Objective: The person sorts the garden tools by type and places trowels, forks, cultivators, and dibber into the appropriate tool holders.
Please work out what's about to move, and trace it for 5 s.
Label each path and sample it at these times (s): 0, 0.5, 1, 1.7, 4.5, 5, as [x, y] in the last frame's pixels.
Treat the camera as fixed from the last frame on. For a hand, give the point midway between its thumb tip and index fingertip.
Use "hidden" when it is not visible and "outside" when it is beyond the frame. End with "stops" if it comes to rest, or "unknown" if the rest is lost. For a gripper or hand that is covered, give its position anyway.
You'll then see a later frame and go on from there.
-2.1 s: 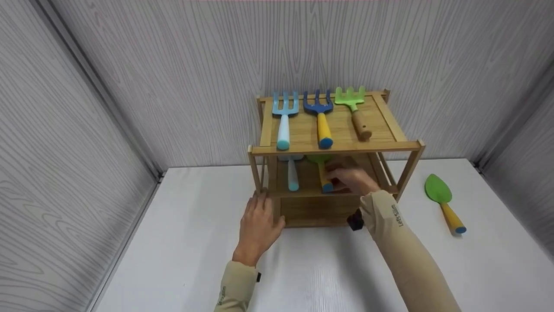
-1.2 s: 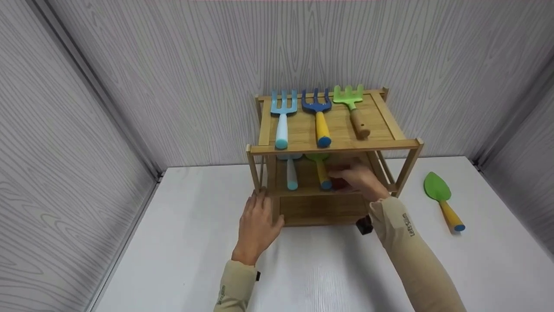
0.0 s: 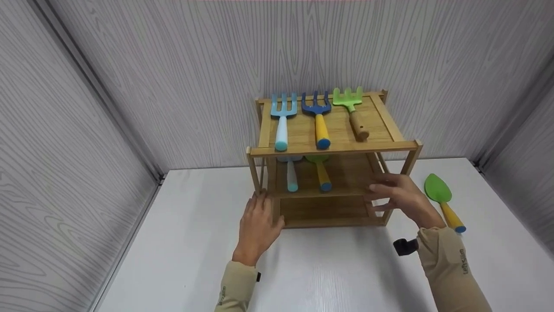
right hand: [368, 178] [379, 184] [386, 190] [408, 194] [454, 202] unknown

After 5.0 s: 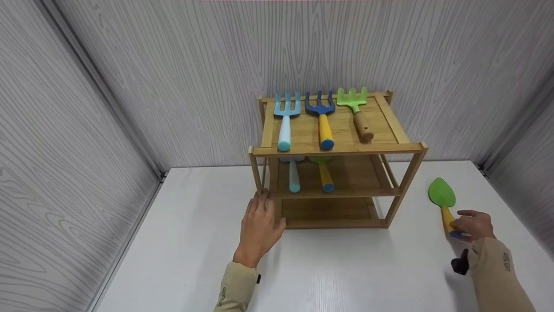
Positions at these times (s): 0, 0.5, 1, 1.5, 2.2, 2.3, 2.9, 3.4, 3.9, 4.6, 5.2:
green trowel with yellow handle: [443, 210] [439, 215] [439, 210] [438, 208] [434, 205] [434, 206] [433, 211] [431, 212] [428, 214] [419, 214] [404, 206]

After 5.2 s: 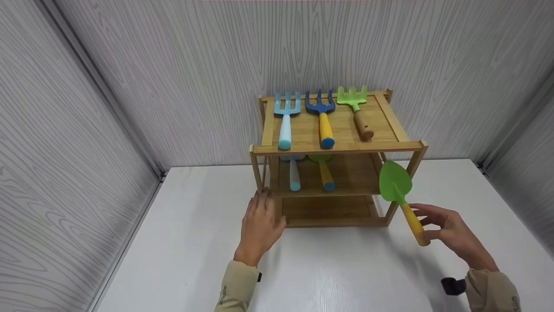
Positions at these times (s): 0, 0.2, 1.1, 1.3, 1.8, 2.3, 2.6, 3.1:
green trowel with yellow handle: [404, 204] [399, 200] [385, 189] [381, 186] [370, 178] [359, 168] [357, 165] [357, 163]
right hand: [409, 218] [404, 214] [389, 202] [384, 199] [371, 186] [360, 172] [358, 167] [357, 166]

